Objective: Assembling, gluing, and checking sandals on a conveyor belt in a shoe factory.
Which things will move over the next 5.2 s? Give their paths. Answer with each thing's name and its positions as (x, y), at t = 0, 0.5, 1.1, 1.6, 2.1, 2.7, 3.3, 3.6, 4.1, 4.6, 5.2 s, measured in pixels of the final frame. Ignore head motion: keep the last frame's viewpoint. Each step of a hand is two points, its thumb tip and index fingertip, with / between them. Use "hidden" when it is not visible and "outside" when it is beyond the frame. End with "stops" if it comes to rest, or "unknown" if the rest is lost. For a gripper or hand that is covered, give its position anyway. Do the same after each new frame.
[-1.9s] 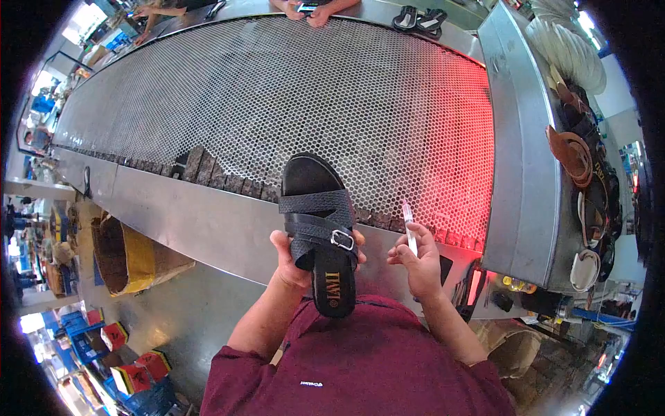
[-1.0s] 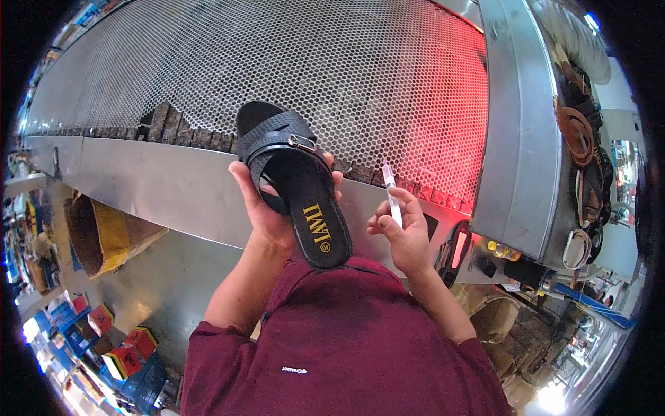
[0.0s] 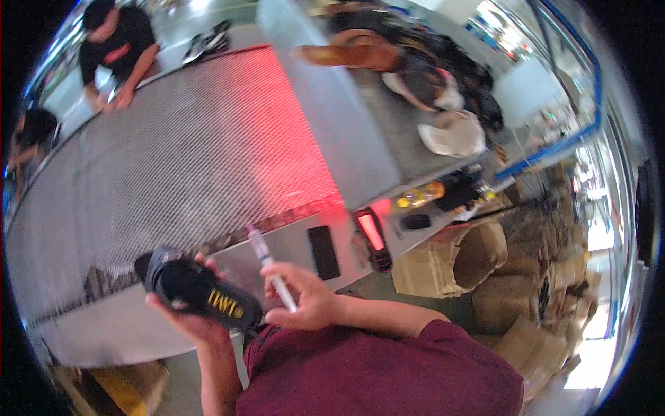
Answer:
black buckled slide sandal: (197, 290) (343, 236) (526, 161) (527, 143) (511, 136) stops
black buckled slide sandal: hidden hidden (480, 68) (480, 68) (480, 68) (464, 56) (457, 53) (463, 47) (486, 91) (409, 204) (349, 277)
glue syringe with pink tip: (270, 268) (452, 253) (462, 262) (453, 288) (448, 288) (447, 287) (442, 290) (442, 288) (464, 245) (474, 219) (425, 234)
left hand: (150, 297)/(185, 253) (356, 259)/(372, 190) (526, 112)/(520, 122) (526, 118)/(517, 120) (513, 112)/(499, 100) (466, 66)/(444, 58) (456, 65)/(440, 40) (462, 51)/(451, 37) (490, 123)/(488, 95) (439, 230)/(421, 206) (383, 308)/(339, 281)
right hand: (273, 316)/(266, 271) (429, 301)/(453, 261) (443, 281)/(461, 261) (436, 299)/(448, 287) (433, 299)/(443, 289) (433, 297)/(443, 286) (428, 299)/(439, 290) (429, 297)/(437, 289) (447, 278)/(460, 252) (453, 274)/(474, 220) (418, 280)/(419, 233)

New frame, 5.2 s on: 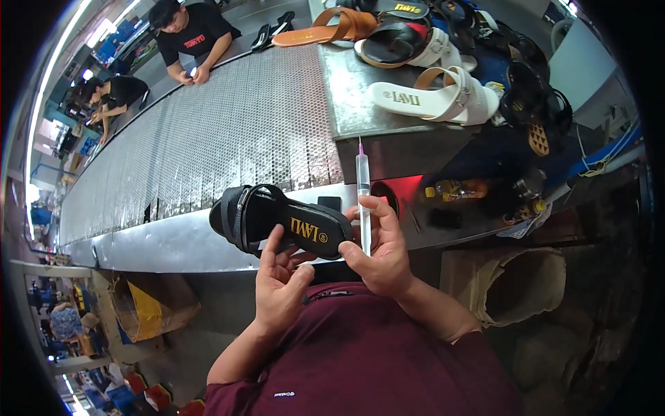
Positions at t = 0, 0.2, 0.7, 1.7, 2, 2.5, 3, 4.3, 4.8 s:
black buckled slide sandal: (281, 222) (262, 237) (228, 240) (224, 247) (224, 238) (231, 234) (229, 245) (206, 216) (245, 206)
glue syringe with pink tip: (364, 201) (326, 207) (262, 206) (260, 219) (273, 213) (276, 216) (266, 220) (281, 210) (282, 200)
left hand: (305, 266)/(277, 225) (297, 282)/(267, 238) (255, 247)/(238, 216) (251, 246)/(236, 215) (251, 236)/(252, 214) (257, 236)/(261, 215) (255, 243)/(238, 214) (181, 186)/(187, 185) (219, 191)/(217, 190)
right hand: (342, 249)/(358, 198) (310, 256)/(319, 210) (255, 235)/(260, 205) (275, 229)/(272, 223) (287, 222)/(285, 214) (289, 226)/(287, 218) (282, 235)/(276, 224) (279, 241)/(284, 213) (276, 223)/(283, 197)

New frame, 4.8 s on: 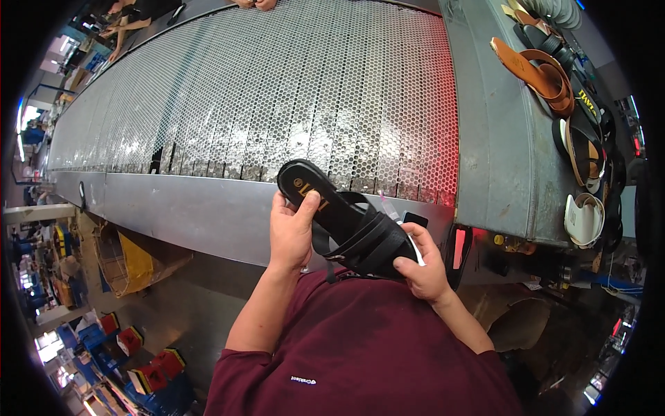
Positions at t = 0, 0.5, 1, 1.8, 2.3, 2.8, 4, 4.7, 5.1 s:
black buckled slide sandal: (348, 222) (365, 233) (338, 230) (373, 252) (377, 253) hidden (405, 259) (411, 259) (418, 259)
glue syringe with pink tip: (404, 232) (407, 235) (410, 237) (434, 265) (430, 266) (438, 263) (457, 263) (466, 262) (470, 262)
left hand: (314, 191)/(303, 182) (289, 195)/(312, 192) (262, 199)/(294, 189) (359, 229)/(363, 229) (365, 230)/(372, 229) unknown
right hand: (394, 262)/(401, 226) (423, 264)/(413, 235) (392, 273)/(401, 236) (451, 305)/(432, 266) (447, 303)/(429, 271) (458, 286)/(437, 267) (480, 281)/(456, 267) (486, 279)/(465, 266) (489, 278)/(469, 267)

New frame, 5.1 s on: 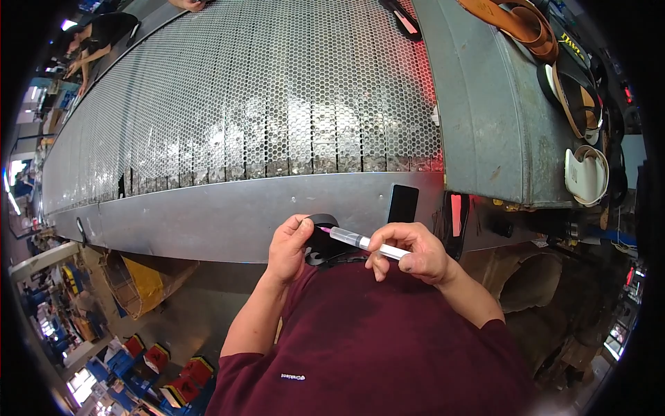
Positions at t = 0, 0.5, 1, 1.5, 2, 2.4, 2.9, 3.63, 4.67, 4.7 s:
black buckled slide sandal: (325, 242) (335, 242) (346, 241) (354, 241) (361, 240) (368, 240) (377, 239) (390, 238) (395, 240) (396, 239)
glue syringe with pink tip: (366, 243) (373, 242) (394, 238) (407, 237) (416, 236) (412, 239) (422, 235) (444, 231) (515, 242) (525, 239)
left hand: (307, 219)/(317, 220) (314, 220)/(324, 219) (322, 219)/(332, 219) (330, 218)/(339, 220) (337, 216)/(344, 220) (348, 217)/(355, 217) (357, 216)/(364, 217) (366, 213)/(373, 222) (370, 213)/(379, 216) (371, 213)/(379, 216)
right hand: (399, 265)/(370, 249) (407, 262)/(378, 248) (439, 250)/(400, 241) (447, 249)/(413, 240) (454, 250)/(421, 239) (446, 256)/(415, 244) (453, 248)/(425, 239) (480, 240)/(447, 234) (503, 296)/(505, 239) (509, 290)/(520, 237)

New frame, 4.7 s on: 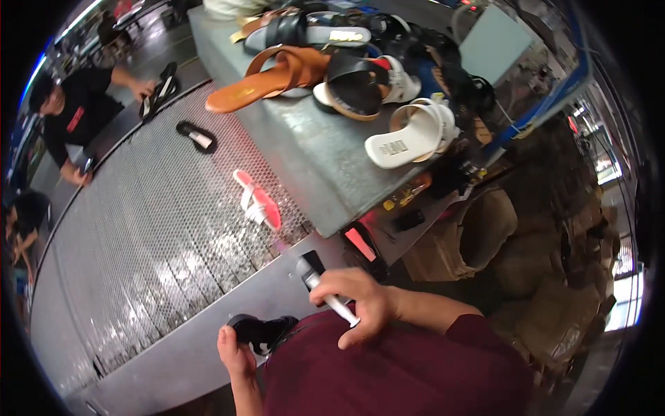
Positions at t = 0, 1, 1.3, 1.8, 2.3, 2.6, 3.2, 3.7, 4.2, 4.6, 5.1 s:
black buckled slide sandal: (262, 333) (274, 329) (276, 326) (276, 323) (278, 310) (281, 317) (297, 313) (303, 305) (304, 300) (310, 297) (315, 294)
glue syringe with pink tip: (324, 292) (386, 181) (421, 251) (392, 236) (403, 229) (403, 229) (403, 229) (403, 229) (406, 218) (403, 216) (400, 214)
left hand: (228, 327)/(237, 324) (238, 322)/(247, 320) (234, 322)/(246, 314) (231, 326)/(243, 315) (250, 321)/(248, 313) (261, 321)/(264, 315) (273, 314)/(283, 312) (272, 316)/(273, 309) (268, 308)/(271, 301) (278, 305)/(279, 298) (285, 300)/(286, 294)
right hand: (340, 343)/(315, 294) (406, 209)/(397, 185) (425, 267)/(428, 256) (392, 250)/(394, 236) (302, 310)/(287, 282) (286, 320)/(274, 309) (296, 308)/(302, 312) (327, 274)/(327, 264) (405, 225)/(406, 219) (397, 207)/(397, 207) (395, 199)/(396, 196)

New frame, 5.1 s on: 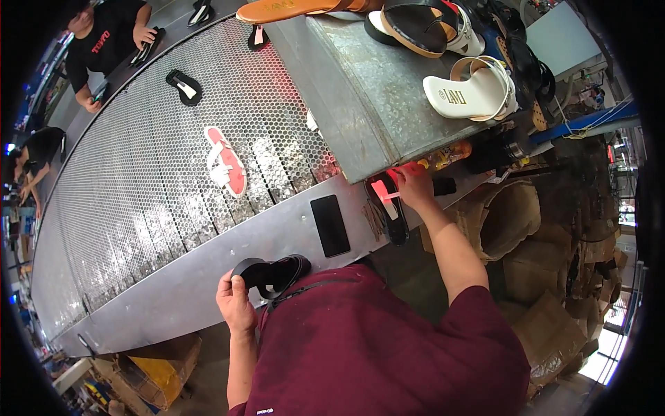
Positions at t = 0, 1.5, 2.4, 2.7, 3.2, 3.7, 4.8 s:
black buckled slide sandal: (270, 276) (295, 260) (310, 256) (318, 249) (324, 247) (338, 242) (357, 236)
left hand: (235, 277)/(239, 270) (265, 249)/(273, 245) (291, 242)/(298, 241) (300, 240)/(306, 239) (305, 238)/(312, 233) (317, 235)/(326, 232) (339, 228)/(347, 230)
right hand: (399, 175)/(401, 171) (309, 248)/(304, 242) (318, 242)/(320, 237) (326, 223)/(324, 225) (337, 233)/(339, 228) (340, 217)/(340, 218) (365, 211)/(361, 212)

